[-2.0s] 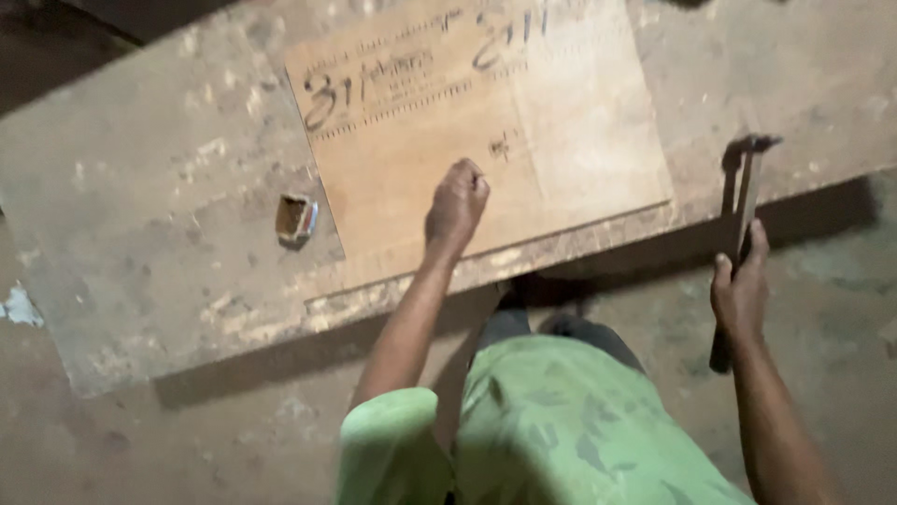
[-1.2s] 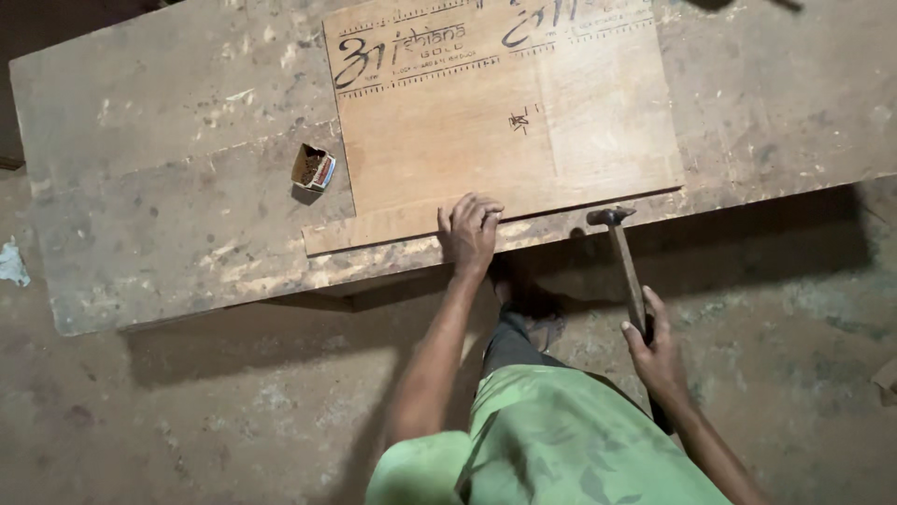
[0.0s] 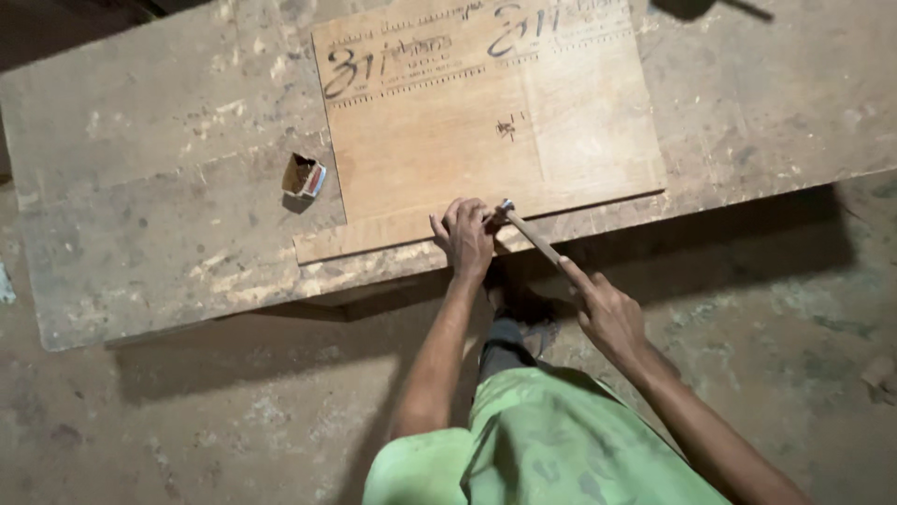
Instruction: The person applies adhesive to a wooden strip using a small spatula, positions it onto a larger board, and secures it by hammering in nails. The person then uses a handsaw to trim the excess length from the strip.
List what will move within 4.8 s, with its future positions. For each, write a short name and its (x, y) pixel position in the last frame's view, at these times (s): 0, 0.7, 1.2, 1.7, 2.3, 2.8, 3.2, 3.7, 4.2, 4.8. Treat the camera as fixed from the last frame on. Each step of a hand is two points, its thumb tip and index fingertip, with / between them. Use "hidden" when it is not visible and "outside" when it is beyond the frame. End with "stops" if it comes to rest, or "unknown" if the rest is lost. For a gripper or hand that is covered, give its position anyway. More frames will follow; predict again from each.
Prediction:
hammer with wooden handle: (549, 252) (574, 263) (563, 257) (585, 259) (562, 254) (603, 232) (655, 249) (723, 277) (756, 269) (676, 234)
small dark nail: hidden hidden hidden hidden hidden hidden hidden (552, 157) (598, 190) (596, 193)
left hand: (493, 222)/(489, 213) (477, 235)/(474, 194) (478, 237)/(476, 198) (480, 237)/(477, 198) (481, 233)/(478, 194) (481, 210)/(478, 179) (515, 129)/(518, 119) (560, 162)/(562, 155) (601, 195)/(601, 190) (598, 199)/(596, 190)
right hand: (579, 299)/(569, 260) (595, 313)/(600, 273) (588, 302)/(586, 266) (592, 297)/(584, 274) (592, 303)/(576, 263) (617, 287)/(620, 246) (652, 281)/(672, 254) (713, 294)/(741, 270) (748, 295)/(766, 263) (698, 279)/(700, 236)

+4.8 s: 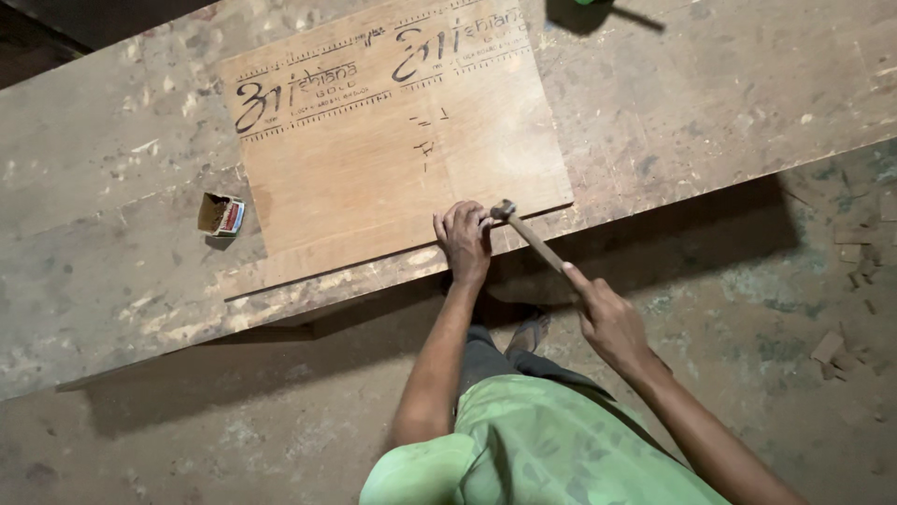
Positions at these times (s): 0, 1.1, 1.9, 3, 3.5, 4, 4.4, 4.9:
hammer with wooden handle: (552, 260) (574, 253) (544, 254) (507, 305) (453, 337) (430, 352) (376, 318) (355, 316)
small dark nail: hidden hidden hidden (313, 237) (309, 296) (326, 260) (329, 255) hidden
left hand: (491, 224)/(487, 216) (473, 222)/(461, 200) (449, 221)/(442, 202) (326, 240)/(327, 230) (316, 296)/(316, 283) (330, 258)/(328, 253) (334, 259)/(329, 253) (326, 262)/(311, 242)
right hand: (578, 302)/(571, 262) (590, 294)/(591, 266) (568, 306)/(557, 261) (506, 337)/(517, 302) (454, 364)/(464, 327) (426, 389)/(445, 352) (394, 363)/(388, 325) (371, 350)/(354, 322)

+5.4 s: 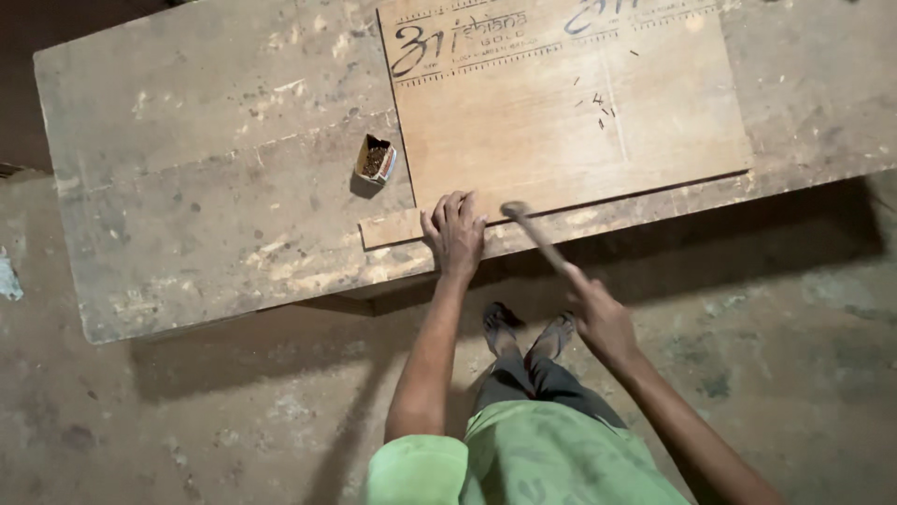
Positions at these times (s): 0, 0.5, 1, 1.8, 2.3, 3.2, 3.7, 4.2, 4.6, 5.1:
hammer with wooden handle: (554, 258) (559, 259) (627, 243) (792, 203) (786, 242) (782, 195) (851, 200) (782, 195) (737, 207) (766, 166)
left hand: (484, 222)/(471, 196) (486, 221)/(473, 195) (490, 209)/(480, 185) (585, 109)/(585, 105) (665, 153)/(667, 149) (665, 160)/(665, 150) (657, 166)/(656, 141) (660, 163)/(661, 138) (664, 157)/(662, 133) (637, 69)/(630, 64)
right hand: (578, 304)/(578, 269) (581, 308)/(579, 268) (636, 296)/(647, 253) (792, 235)/(811, 207) (778, 259)/(801, 230) (784, 244)/(808, 202) (808, 234)/(856, 204) (784, 252)/(809, 206) (755, 259)/(762, 208) (777, 205)/(785, 169)

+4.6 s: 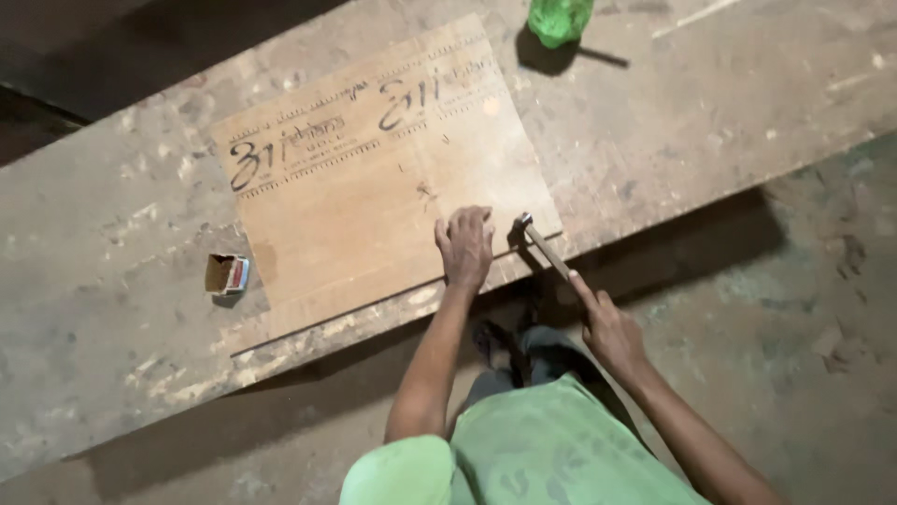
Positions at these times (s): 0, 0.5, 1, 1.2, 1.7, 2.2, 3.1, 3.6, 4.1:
hammer with wooden handle: (563, 271) (588, 224) (596, 218) (590, 253) (520, 293) (479, 288) (483, 289) (494, 296) (543, 251)
small dark nail: hidden hidden (422, 152) (398, 228) (434, 253) (429, 261) hidden hidden hidden
left hand: (494, 230)/(487, 209) (458, 152)/(453, 146) (426, 159)/(421, 149) (407, 224)/(411, 219) (439, 255)/(440, 252) (422, 260)/(420, 248) (410, 261)/(399, 242) (412, 257)/(402, 238) (419, 222)/(417, 213)
right hand: (592, 316)/(579, 272) (604, 260)/(603, 226) (602, 250)/(610, 216) (590, 277)/(603, 240) (530, 326)/(536, 286) (508, 335)/(493, 295) (515, 334)/(500, 304) (529, 330)/(504, 290) (564, 293)/(557, 253)

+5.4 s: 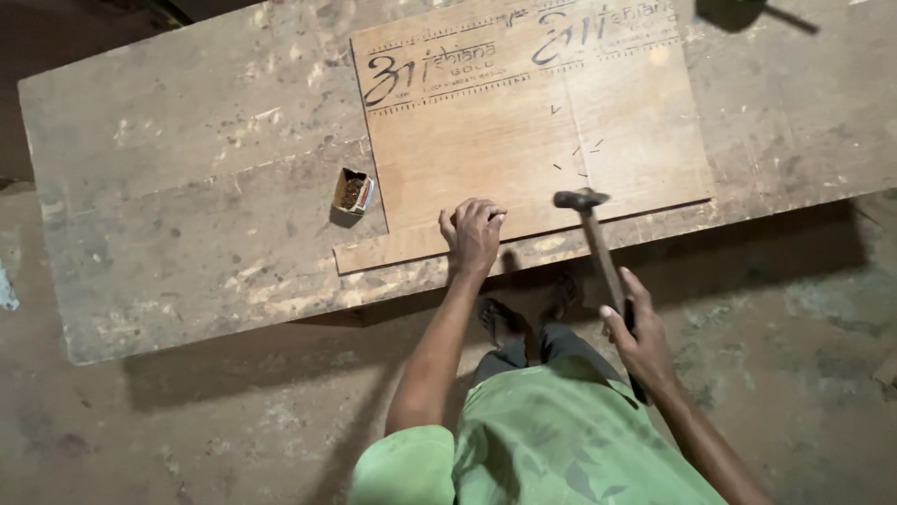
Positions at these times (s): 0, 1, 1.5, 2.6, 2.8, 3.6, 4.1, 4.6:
hammer with wooden handle: (608, 278) (560, 251) (562, 258) (715, 205) (721, 194) (590, 254) (483, 266) (475, 271)
left hand: (503, 216)/(502, 213) (487, 221)/(478, 199) (489, 221)/(481, 199) (561, 167)/(566, 158) (562, 158)/(570, 151) (456, 230)/(455, 225) (455, 229)/(455, 222) (438, 237)/(435, 219)
right hand: (605, 311)/(624, 272) (583, 292)/(584, 255) (589, 297)/(593, 263) (694, 258)/(709, 221) (702, 246)/(718, 213) (595, 287)/(611, 259) (528, 306)/(522, 267) (521, 306)/(514, 269)

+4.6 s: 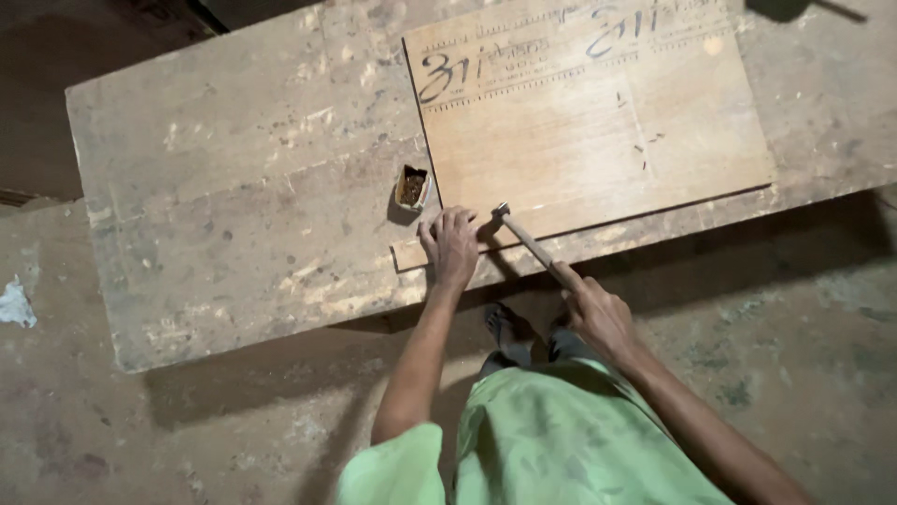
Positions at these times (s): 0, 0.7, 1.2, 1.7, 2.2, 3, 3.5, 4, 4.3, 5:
hammer with wooden handle: (544, 258) (580, 255) (550, 269) (619, 227) (414, 160) (350, 108) stops
small open cardboard box of nails: (411, 188) (408, 183) (352, 171) (347, 187) (347, 187) (334, 188) (262, 208) stops
few loose small nails: hidden hidden hidden hidden (649, 134) (649, 134) (649, 134) (699, 106) (658, 106) (666, 110)
left hand: (472, 230)/(469, 211) (435, 206)/(406, 178) (361, 178)/(326, 152) (507, 237)/(508, 227) (443, 194)/(412, 182) (337, 177)/(331, 175) (498, 170)/(502, 162) (617, 159)/(615, 155) (613, 130)/(625, 137) (612, 104)/(612, 100)
right hand: (568, 296)/(562, 259) (579, 300)/(576, 273) (571, 308)/(560, 267) (629, 264)/(641, 229) (542, 214)/(533, 174) (564, 206)/(562, 176) (643, 159)/(650, 154) (664, 139)/(669, 139) (644, 132)/(642, 133) (649, 140)/(642, 141)

